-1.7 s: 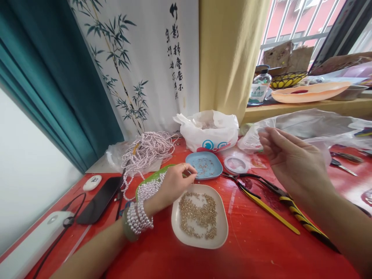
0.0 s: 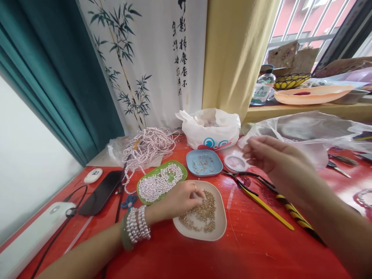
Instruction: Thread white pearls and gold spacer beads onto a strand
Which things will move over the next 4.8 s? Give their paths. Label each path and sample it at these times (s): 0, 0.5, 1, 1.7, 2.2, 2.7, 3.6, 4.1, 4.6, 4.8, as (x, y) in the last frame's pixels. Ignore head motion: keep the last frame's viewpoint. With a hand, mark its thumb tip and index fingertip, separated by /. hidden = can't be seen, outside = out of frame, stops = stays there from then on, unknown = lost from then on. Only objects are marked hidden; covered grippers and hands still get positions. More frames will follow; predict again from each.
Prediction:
clear beading thread with beads: (227, 167) (242, 166) (224, 157) (196, 189) (202, 186) (198, 190) (200, 186) (201, 186) stops
left hand: (201, 202)/(205, 202) (201, 205)/(205, 208) (179, 167)/(182, 168) (179, 179)/(182, 179) (187, 194)/(192, 198) (189, 196)/(190, 201) (197, 183)/(195, 181) (195, 180)/(194, 179) stops
right hand: (250, 141)/(248, 146) (293, 122)/(303, 124) (227, 157)/(227, 161) (195, 187)/(200, 194) (201, 184)/(205, 192) (200, 189)/(202, 197) (202, 188)/(203, 195) (203, 187)/(206, 195) stops

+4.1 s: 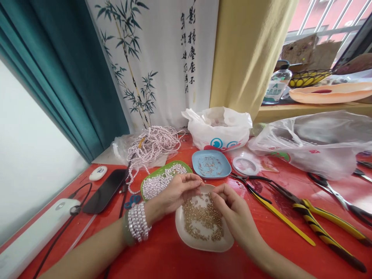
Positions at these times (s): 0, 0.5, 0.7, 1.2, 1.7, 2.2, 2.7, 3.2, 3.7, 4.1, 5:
left hand: (203, 183)/(201, 182) (203, 183)/(200, 180) (203, 184)/(200, 181) (205, 184)/(202, 182) (176, 176)/(180, 174) (184, 178)/(186, 178) (203, 184)/(202, 181) (204, 185)/(201, 182) stops
right hand: (211, 192)/(214, 201) (212, 191)/(214, 201) (213, 191)/(214, 200) (210, 189)/(212, 199) (212, 182)/(214, 191) (206, 190)/(207, 197) (212, 194)/(214, 202) (214, 197)/(216, 206) stops

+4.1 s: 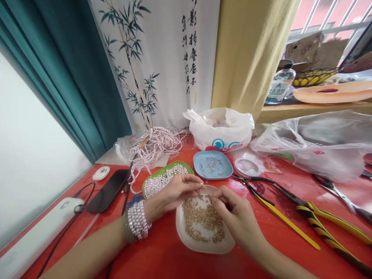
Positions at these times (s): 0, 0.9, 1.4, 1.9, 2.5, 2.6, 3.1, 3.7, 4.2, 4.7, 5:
clear beading thread with beads: (210, 194) (209, 194) (207, 192) (213, 187) (213, 188) (213, 188) (212, 190) (209, 197) (209, 197) (210, 190) (212, 191)
white pearl bead: (205, 183) (205, 188) (206, 190) (214, 185) (214, 186) (213, 186) (213, 188) (210, 196) (209, 195) (211, 189) (212, 190)
left hand: (204, 188)/(201, 185) (204, 189)/(202, 186) (206, 193)/(207, 186) (200, 206)/(205, 212) (203, 208)/(202, 211) (203, 208)/(202, 211) (207, 195)/(206, 199) (206, 185)/(201, 190) (206, 187)/(202, 192) (189, 169)/(189, 173) (171, 169)/(175, 169)
right hand: (214, 200)/(217, 209) (214, 201)/(216, 209) (210, 196)/(209, 204) (214, 188)/(213, 197) (213, 188)/(213, 199) (213, 189)/(213, 199) (214, 191)/(214, 202) (212, 199)/(214, 209) (210, 198)/(212, 208) (212, 192)/(211, 203) (212, 194)/(210, 202)

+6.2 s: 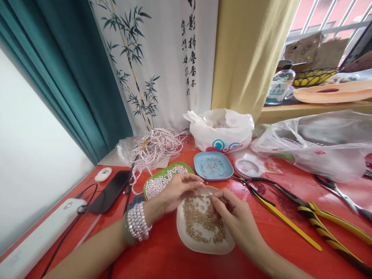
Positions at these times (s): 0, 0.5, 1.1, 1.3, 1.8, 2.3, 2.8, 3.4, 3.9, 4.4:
clear beading thread with beads: (210, 195) (211, 195) (210, 195) (210, 195) (211, 196) (210, 196) (209, 194) (207, 191) (215, 192) (245, 167)
white pearl bead: (203, 183) (203, 184) (203, 183) (203, 184) (204, 184) (205, 190) (207, 192) hidden hidden hidden
left hand: (204, 185)/(201, 183) (205, 186)/(202, 183) (205, 186)/(202, 184) (205, 187)/(202, 184) (205, 187)/(203, 185) (207, 193)/(204, 190) (208, 191)/(207, 192) (207, 188)/(208, 191) (205, 187)/(206, 189) (218, 233)/(221, 229)
right hand: (213, 198)/(213, 208) (212, 198)/(213, 208) (212, 198)/(214, 209) (213, 199)/(214, 209) (213, 199)/(214, 209) (213, 201)/(213, 211) (212, 197)/(206, 199) (209, 193)/(208, 206) (226, 196)/(221, 203) (248, 165)/(245, 169)

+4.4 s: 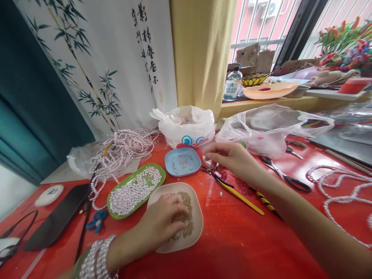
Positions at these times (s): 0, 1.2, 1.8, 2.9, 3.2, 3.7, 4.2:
clear beading thread with beads: (203, 157) (215, 140) (172, 194) (175, 194) (175, 195) (173, 190) (186, 173)
left hand: (187, 224)/(190, 220) (180, 210)/(182, 211) (170, 183)/(170, 182) (170, 183)/(171, 180) (171, 184)/(171, 180) (171, 183)/(171, 177) (171, 195)/(175, 198)
right hand: (206, 155)/(204, 159) (216, 138)/(213, 141) (175, 192)/(176, 198) (177, 198)/(179, 204) (177, 197)/(179, 204) (176, 191)/(176, 199) (188, 171)/(186, 176)

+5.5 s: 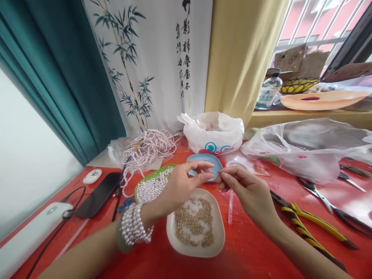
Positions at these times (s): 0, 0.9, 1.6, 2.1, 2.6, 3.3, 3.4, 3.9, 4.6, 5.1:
clear beading thread with beads: (218, 171) (223, 175) (226, 172) (241, 195) (232, 168) (230, 171) (231, 168) (223, 167) (219, 171) (226, 167)
left hand: (213, 175)/(215, 169) (199, 116)/(196, 118) (176, 124)/(173, 123) (189, 138)/(188, 138) (231, 159)/(226, 159) (216, 164)/(213, 167) (204, 161)/(202, 164) (177, 181)/(182, 180) (197, 183)/(198, 186) (193, 183)/(191, 187)
right hand: (221, 173)/(219, 177) (230, 170)/(230, 176) (232, 174)/(226, 174) (244, 195)/(247, 203) (234, 172)/(222, 164) (234, 172)/(231, 174) (240, 167)/(237, 169) (228, 166)/(226, 167) (219, 171)/(219, 172) (227, 166)/(226, 167)

